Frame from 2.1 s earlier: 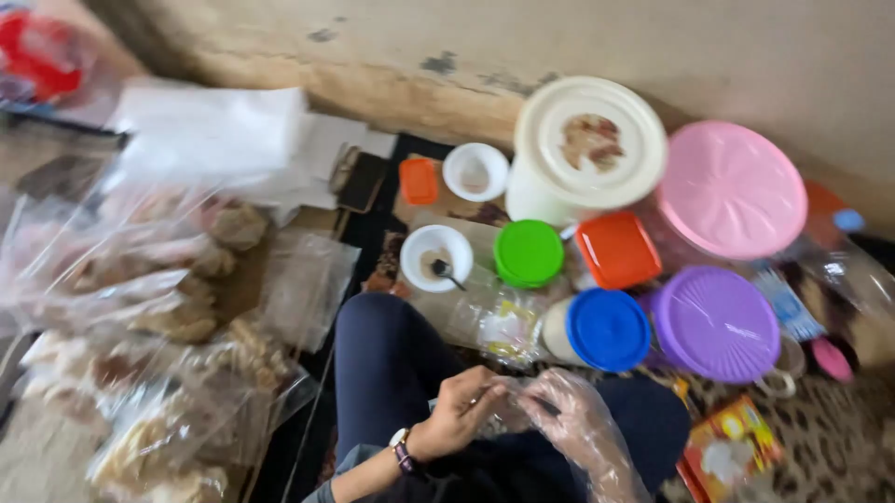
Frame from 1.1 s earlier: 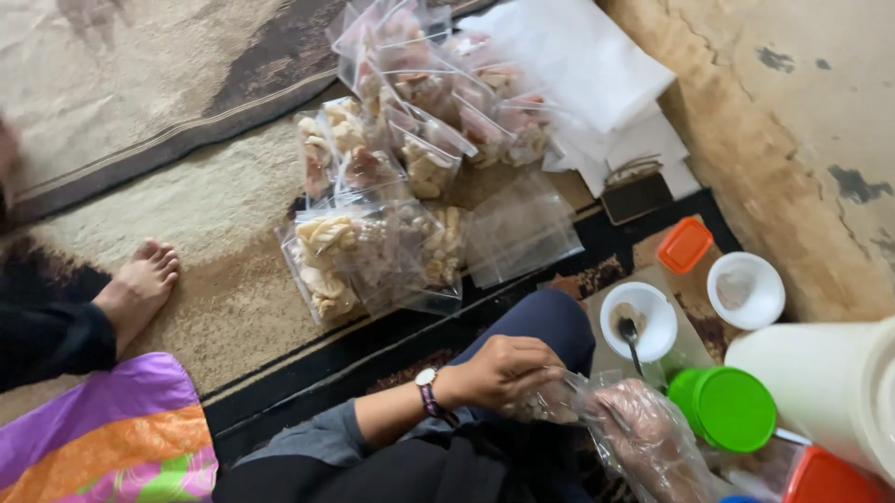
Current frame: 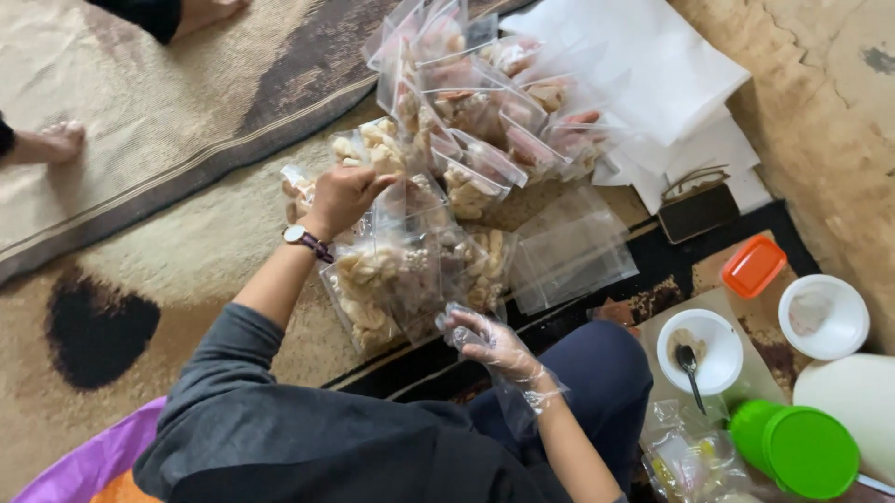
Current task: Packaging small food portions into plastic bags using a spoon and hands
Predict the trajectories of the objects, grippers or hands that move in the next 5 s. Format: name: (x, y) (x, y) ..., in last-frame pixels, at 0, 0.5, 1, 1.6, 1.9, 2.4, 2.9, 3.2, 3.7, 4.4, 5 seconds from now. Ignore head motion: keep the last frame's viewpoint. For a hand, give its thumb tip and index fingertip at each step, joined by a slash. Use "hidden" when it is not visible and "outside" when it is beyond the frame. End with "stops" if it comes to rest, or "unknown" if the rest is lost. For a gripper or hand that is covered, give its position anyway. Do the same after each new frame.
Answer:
clear pack of small bags with yellow label: (688, 461) (688, 461) (688, 461) (688, 461) (688, 461) (688, 461) outside outside outside (709, 485) (700, 468)
small clear sachet for beige seasoning: hidden hidden hidden hidden hidden hidden hidden hidden outside (705, 481) (690, 467)
left hand: (395, 180)/(364, 195) (492, 245)/(503, 237) (635, 345)/(651, 315) (649, 436)/(666, 395) (652, 429)/(666, 408) (654, 407)/(658, 396) outside outside outside outside/(748, 487) (697, 498)/(726, 478)
right hand: (456, 353)/(449, 316) (509, 336)/(487, 318) (672, 474)/(651, 449) outside outside outside/(669, 501) outside outside outside outside (705, 472)/(704, 474)

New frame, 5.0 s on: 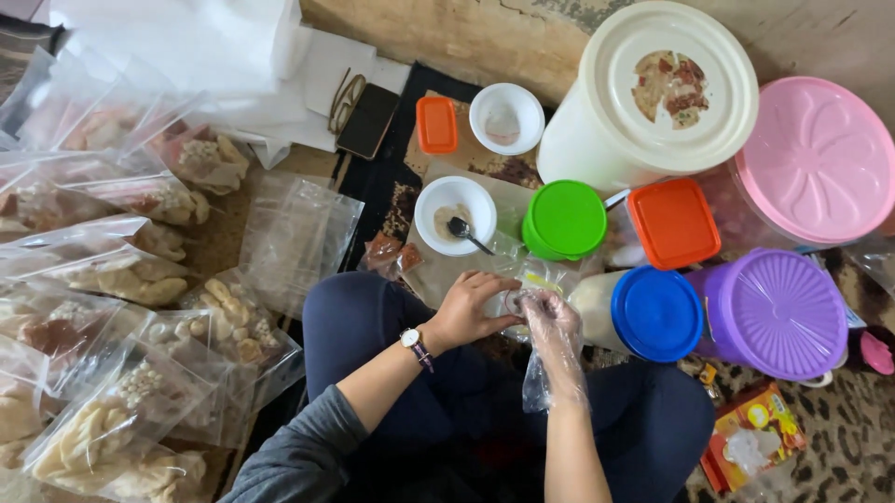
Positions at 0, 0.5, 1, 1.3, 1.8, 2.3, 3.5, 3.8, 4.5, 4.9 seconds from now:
metal spoon: (468, 235) (468, 235) (468, 235) (463, 224) (450, 205) (468, 224) (482, 246) (483, 246) (490, 222) (481, 217)
small clear sachet for beige seasoning: (505, 303) (481, 280) (421, 216) (419, 209) (416, 212) (419, 216) (426, 221) (434, 222) (448, 222) (448, 224)
left hand: (522, 321)/(521, 287) (498, 285)/(494, 265) (434, 222)/(427, 201) (434, 214)/(419, 192) (432, 215)/(420, 197) (434, 216)/(423, 200) (436, 229)/(424, 202) (441, 232)/(434, 208) (453, 234)/(447, 205) (456, 236)/(451, 209)
right hand: (520, 296)/(525, 297) (534, 268)/(523, 265) (476, 255)/(497, 250) (477, 231)/(488, 229) (466, 209)/(471, 203) (477, 226)/(480, 222) (495, 242)/(492, 256) (499, 244)/(495, 249) (518, 222)/(511, 223) (500, 206)/(494, 215)

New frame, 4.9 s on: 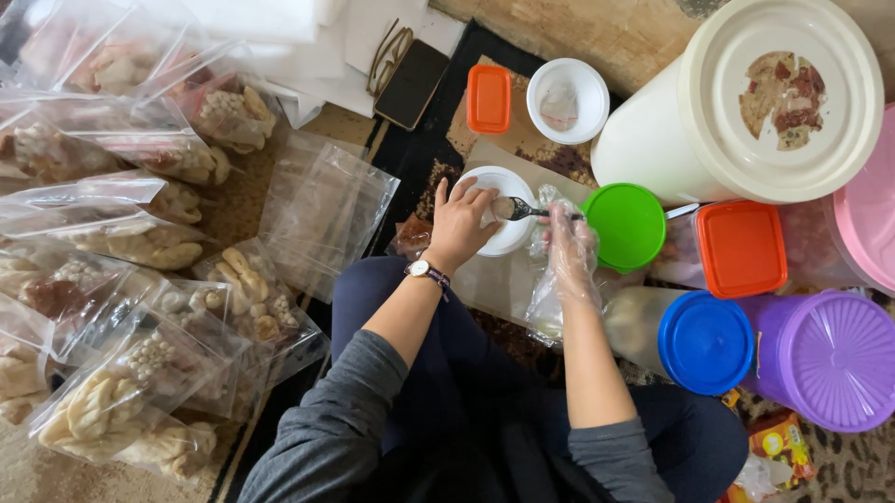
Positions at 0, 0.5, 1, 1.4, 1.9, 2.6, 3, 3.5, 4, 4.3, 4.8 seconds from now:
metal spoon: (531, 211) (505, 205) (529, 196) (552, 188) (525, 225) (519, 229) (542, 213) (514, 209) (510, 228) stops
small clear sachet for beige seasoning: (489, 211) (489, 208) (485, 204) (476, 202) (475, 199) (477, 205) (489, 208) (490, 210) (476, 211) (505, 246) (580, 331)
left hand: (496, 225)/(496, 195) (504, 219)/(493, 184) (508, 213)/(490, 177) (488, 181)/(475, 164) (492, 200)/(482, 165) (484, 208)/(478, 173) (490, 219)/(490, 185) (503, 218)/(497, 182) (496, 214)/(479, 181) (526, 265)/(517, 227) (577, 365)/(566, 303)
right hand: (554, 201)/(545, 210) (502, 191)/(509, 190) (495, 194)/(501, 183) (577, 185)/(580, 192) (538, 222)/(543, 218) (539, 225)/(540, 238) (572, 220)/(568, 226) (524, 219)/(528, 214) (529, 225)/(541, 215) (525, 307)/(561, 266) (596, 328)/(600, 325)

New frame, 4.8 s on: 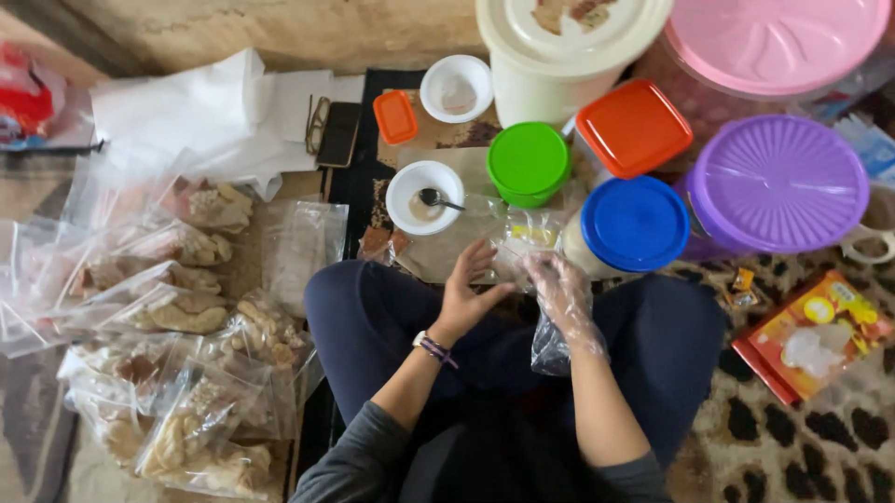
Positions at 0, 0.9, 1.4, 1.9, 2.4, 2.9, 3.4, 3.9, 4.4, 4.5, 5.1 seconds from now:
small clear sachet for beige seasoning: (512, 261) (500, 276) (503, 277) (496, 270) (459, 229) (476, 246) (473, 252) stops
left hand: (513, 288)/(482, 240) (490, 283)/(487, 277) (497, 288)/(490, 278) (493, 279)/(485, 270) (461, 239)/(446, 219) (475, 254)/(471, 247) (465, 247)/(464, 245) (464, 246)/(464, 246) (465, 248)/(465, 247) (465, 248)/(465, 249) (469, 251)/(468, 254)
right hand: (521, 252)/(530, 250) (506, 271)/(505, 283) (500, 284)/(512, 285) (502, 269)/(506, 265) (455, 248)/(462, 245) (477, 251)/(484, 242) (484, 247)/(488, 247) (483, 244)/(489, 245) (485, 249)/(490, 251) (477, 254)/(486, 251) (476, 250)/(486, 249)

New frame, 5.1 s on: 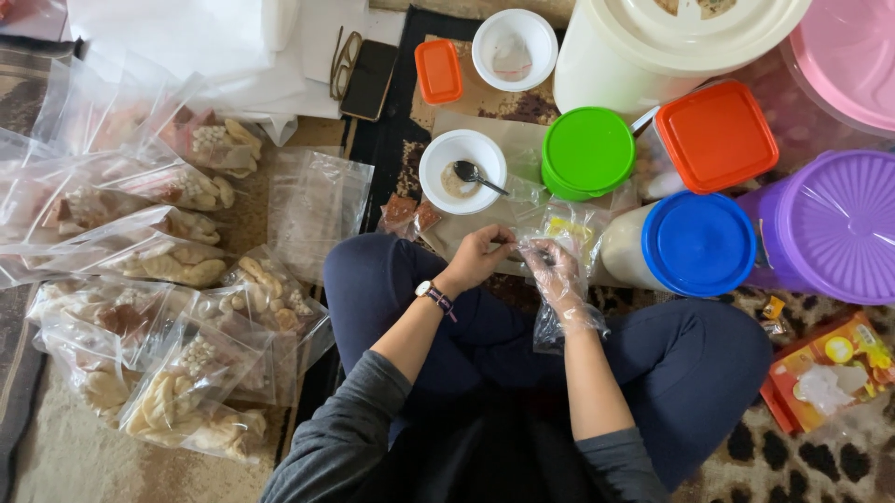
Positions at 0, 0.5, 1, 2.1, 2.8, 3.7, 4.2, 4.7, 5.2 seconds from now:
small clear sachet for beige seasoning: (522, 247) (521, 249) (521, 247) (522, 244) (519, 239) (523, 213) stops
left hand: (514, 243)/(513, 244) (514, 245)/(514, 246) (516, 245)/(509, 241) (512, 247)/(509, 234) (507, 252)/(503, 234) (490, 238)/(510, 202) (566, 245)/(587, 235) (570, 247)/(555, 203) (570, 228)/(563, 216)
right hand: (521, 242)/(529, 241) (519, 244)/(525, 243) (530, 243)/(535, 243) (538, 235)/(542, 238) (517, 254)/(523, 249) (636, 235)/(638, 241) (686, 262)/(699, 264) (752, 271)/(732, 276) (763, 264)/(759, 268)

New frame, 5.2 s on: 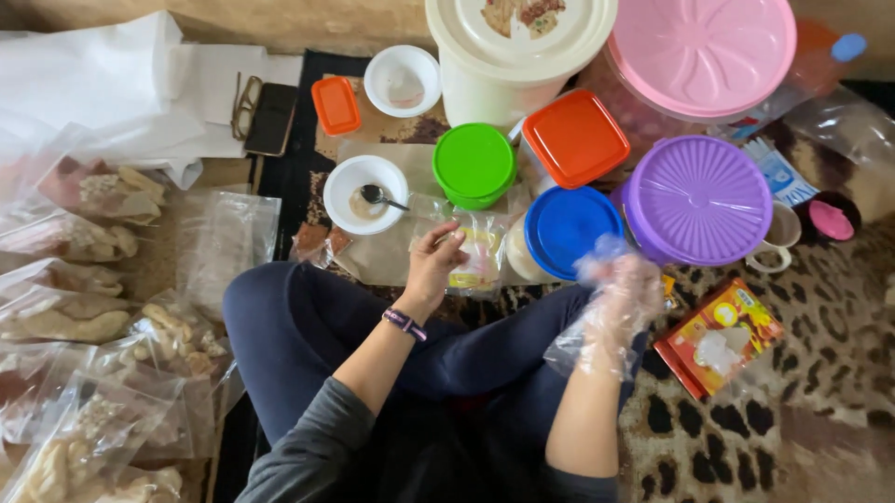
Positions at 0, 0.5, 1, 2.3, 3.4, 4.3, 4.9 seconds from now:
small empty clear sachet: hidden hidden hidden (490, 348) (465, 317) (467, 320) (454, 299)
left hand: (461, 235)/(456, 225) (520, 265)/(523, 253) (520, 227)/(532, 216) (507, 385)/(500, 333) (494, 330)/(468, 301) (488, 341)/(463, 308) (470, 317)/(456, 284)
right hand: (613, 243)/(611, 247) (607, 245)/(629, 231) (604, 263)/(624, 245) (595, 281)/(572, 229) (477, 327)/(488, 311) (471, 313)/(479, 303) (463, 302)/(466, 287)

